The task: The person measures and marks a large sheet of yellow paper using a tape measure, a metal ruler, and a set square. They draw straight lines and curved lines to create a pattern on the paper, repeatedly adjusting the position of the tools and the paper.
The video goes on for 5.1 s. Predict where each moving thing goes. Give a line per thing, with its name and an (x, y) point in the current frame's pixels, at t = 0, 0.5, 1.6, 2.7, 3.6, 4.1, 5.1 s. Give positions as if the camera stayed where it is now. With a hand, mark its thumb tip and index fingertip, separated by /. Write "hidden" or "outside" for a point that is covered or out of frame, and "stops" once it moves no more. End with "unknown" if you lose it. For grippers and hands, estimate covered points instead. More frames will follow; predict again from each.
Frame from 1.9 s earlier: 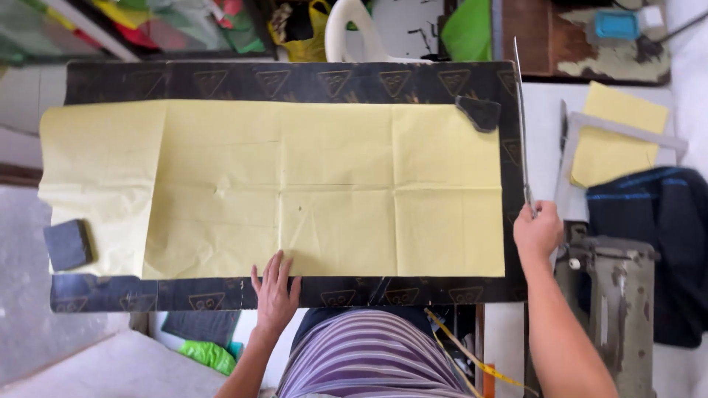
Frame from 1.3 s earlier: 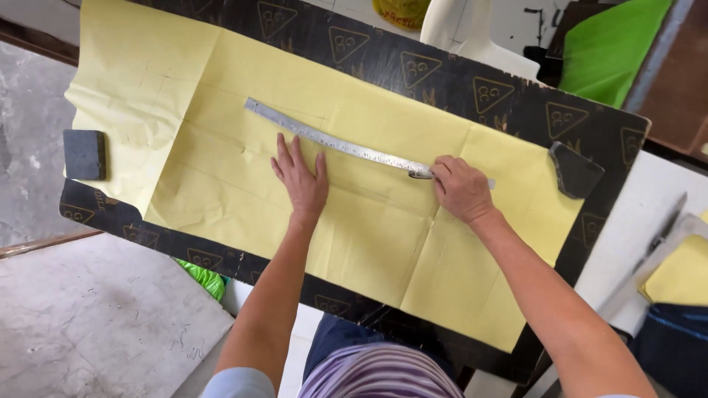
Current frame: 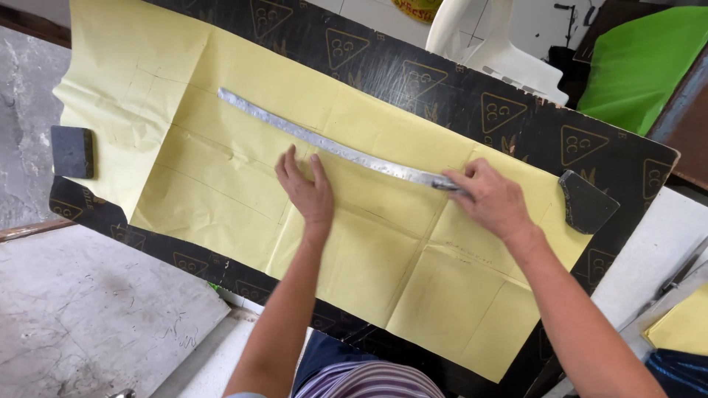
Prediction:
curved metal ruler: (343, 151) (347, 143) (349, 143) (358, 146) (353, 147) (335, 138) (354, 146)
clear ballpoint pen: (447, 186) (470, 178) (471, 191) (469, 191) (481, 150) (337, 114) (448, 235)
left hand: (318, 155)/(295, 146) (344, 144)/(293, 124) (345, 147)/(297, 124) (345, 145)/(293, 119) (348, 146)/(293, 119) (344, 154)/(295, 120) (346, 161)/(306, 131)
right hand: (453, 196)/(447, 175) (477, 184)/(478, 168) (483, 194)/(477, 180) (479, 191)/(476, 180) (471, 140)/(452, 144) (324, 115)/(323, 115) (439, 241)/(451, 231)

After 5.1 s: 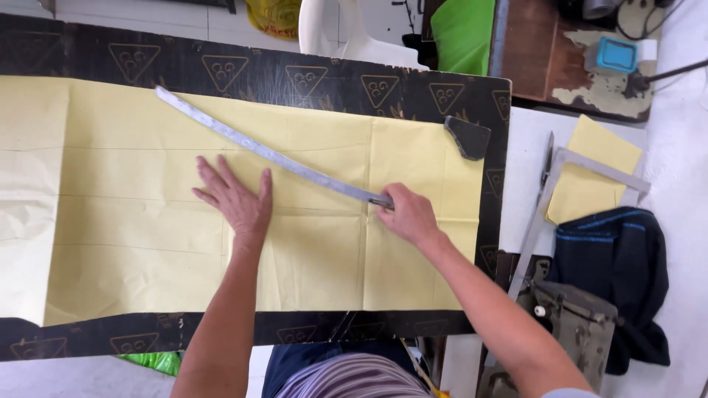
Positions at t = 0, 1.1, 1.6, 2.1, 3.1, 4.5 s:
curved metal ruler: (271, 156) (278, 149) (273, 141) (271, 139) (277, 147) (267, 152)
clear ballpoint pen: (382, 202) (392, 142) (396, 145) (397, 146) (394, 154) (247, 120)
left hand: (268, 170)/(219, 156) (251, 156)/(200, 150) (257, 156)/(195, 147) (256, 156)/(196, 147) (254, 161)/(192, 148) (271, 153)/(191, 150)
right hand: (377, 210)/(383, 198) (384, 148)/(389, 132) (386, 148)/(391, 134) (390, 150)/(392, 136) (394, 156)/(390, 140) (235, 135)/(230, 132)

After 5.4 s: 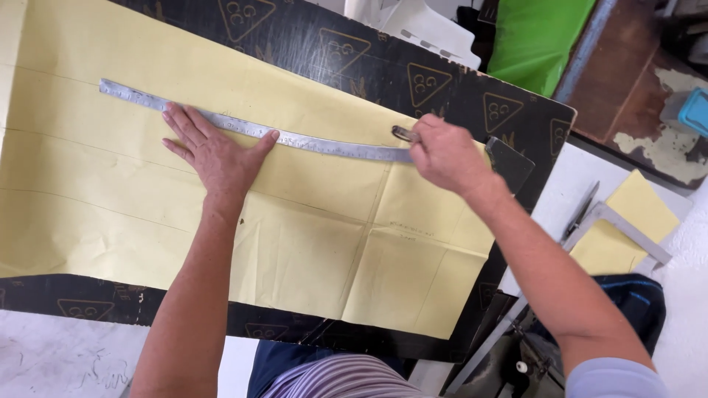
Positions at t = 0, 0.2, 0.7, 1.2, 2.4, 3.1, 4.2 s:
curved metal ruler: (260, 132) (258, 132) (271, 228) (215, 210) (204, 211) stops
L-shaped metal set square: (570, 243) (570, 243) (570, 243) (544, 257) (400, 202) (422, 198) (429, 200)
clear ballpoint pen: (406, 135) (392, 159) (406, 290) (514, 279) (476, 230) (563, 237) (429, 168)
left hand: (280, 132)/(187, 108) (282, 135)/(194, 109) (266, 216)/(266, 211) (208, 213)/(199, 189) (394, 201)/(354, 181) (416, 195)/(368, 168) (412, 194)/(369, 167)
right hand: (414, 146)/(416, 146) (396, 180)/(401, 159) (413, 301)/(416, 290) (510, 296)/(518, 297) (470, 247)/(482, 223) (545, 231)/(541, 232) (420, 174)/(411, 173)

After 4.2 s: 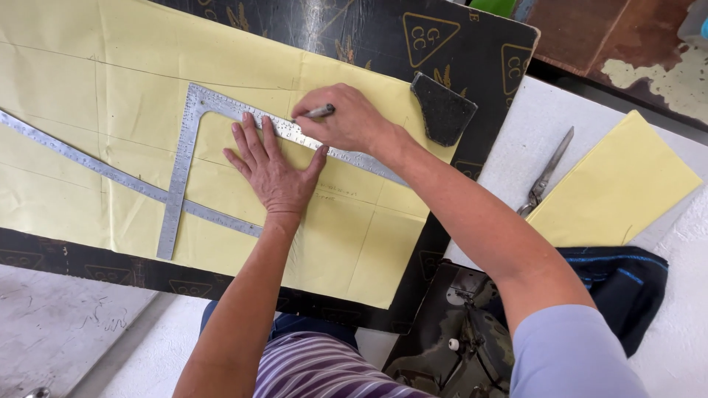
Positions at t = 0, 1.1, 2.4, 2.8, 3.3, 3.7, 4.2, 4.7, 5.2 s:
L-shaped metal set square: (343, 154) (331, 173) (339, 170) (322, 175) (272, 179) (272, 177) (274, 164) (272, 162) (228, 120)
clear ballpoint pen: (316, 113) (461, 244) (457, 233) (455, 258) (286, 320) (288, 328) (309, 136) (306, 133) (329, 127)
left hand: (326, 148)/(265, 116) (331, 171)/(274, 134) (332, 168)/(276, 131) (296, 169)/(252, 132) (269, 189)/(266, 126) (274, 186)/(271, 122) (277, 176)/(277, 112) (275, 174)/(275, 111) (242, 121)/(227, 79)
right hand: (301, 120)/(296, 119) (451, 247)/(459, 237) (455, 245)/(461, 236) (441, 281)/(457, 258) (275, 325)/(283, 328) (281, 309)/(272, 332) (283, 124)/(290, 113) (279, 117)/(272, 118) (301, 119)/(301, 109)

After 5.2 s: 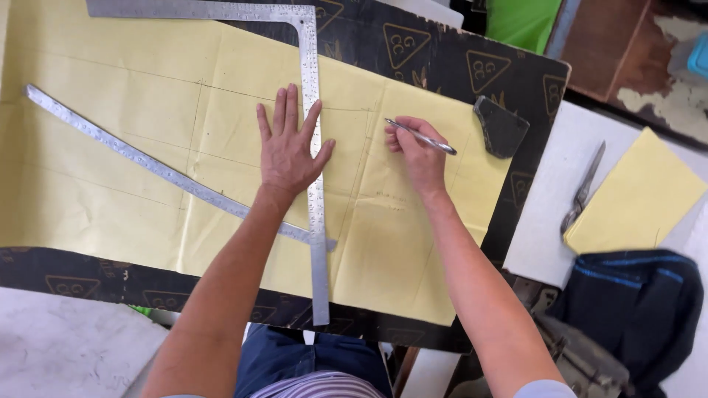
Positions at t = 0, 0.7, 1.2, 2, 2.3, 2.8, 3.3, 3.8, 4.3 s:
L-shaped metal set square: (314, 138) (314, 137) (316, 143) (317, 144) (316, 143) (318, 143) (318, 144) (318, 142) (293, 135)
clear ballpoint pen: (421, 137) (412, 117) (408, 122) (423, 105) (419, 109) (415, 109) (413, 110) (440, 96) (413, 277)
left hand: (331, 137)/(320, 101) (337, 136)/(321, 98) (339, 136)/(323, 98) (338, 136)/(322, 97) (338, 135)/(321, 97) (338, 134)/(322, 97) (339, 133)/(323, 96) (336, 132)/(324, 96) (301, 139)/(303, 102)
right hand: (397, 130)/(393, 123) (386, 114)/(378, 115) (387, 132)/(380, 137) (397, 104)/(391, 100) (395, 105)/(387, 109) (391, 111)/(385, 117) (394, 124)/(389, 131) (422, 117)/(414, 128) (398, 238)/(396, 225)

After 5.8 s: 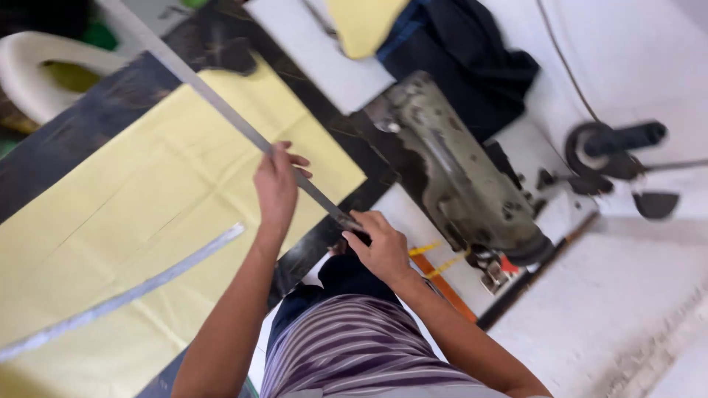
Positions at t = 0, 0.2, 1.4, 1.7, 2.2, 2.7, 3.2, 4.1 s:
L-shaped metal set square: (227, 111) (298, 97) (333, 120) stops
clear ballpoint pen: (354, 227) (424, 243) (421, 255) (413, 243) (285, 262) (368, 209) (346, 225) (323, 242)
yellow tape measure: (431, 263) (418, 265) (300, 280) (282, 281) (266, 267) (263, 269) (350, 241) (325, 253)
left hand: (281, 148)/(292, 155) (312, 118)/(329, 128) (145, 338)/(151, 342) (88, 367)/(98, 368) (215, 294)/(214, 289) (136, 315)/(149, 317) (327, 251)/(328, 245) (277, 274)/(283, 263)
right hand: (349, 234)/(352, 219) (422, 248)/(423, 234) (409, 270)/(407, 268) (404, 262)/(405, 259) (289, 279)/(286, 286) (375, 225)/(374, 230) (351, 243)/(351, 249) (324, 260)/(321, 265)

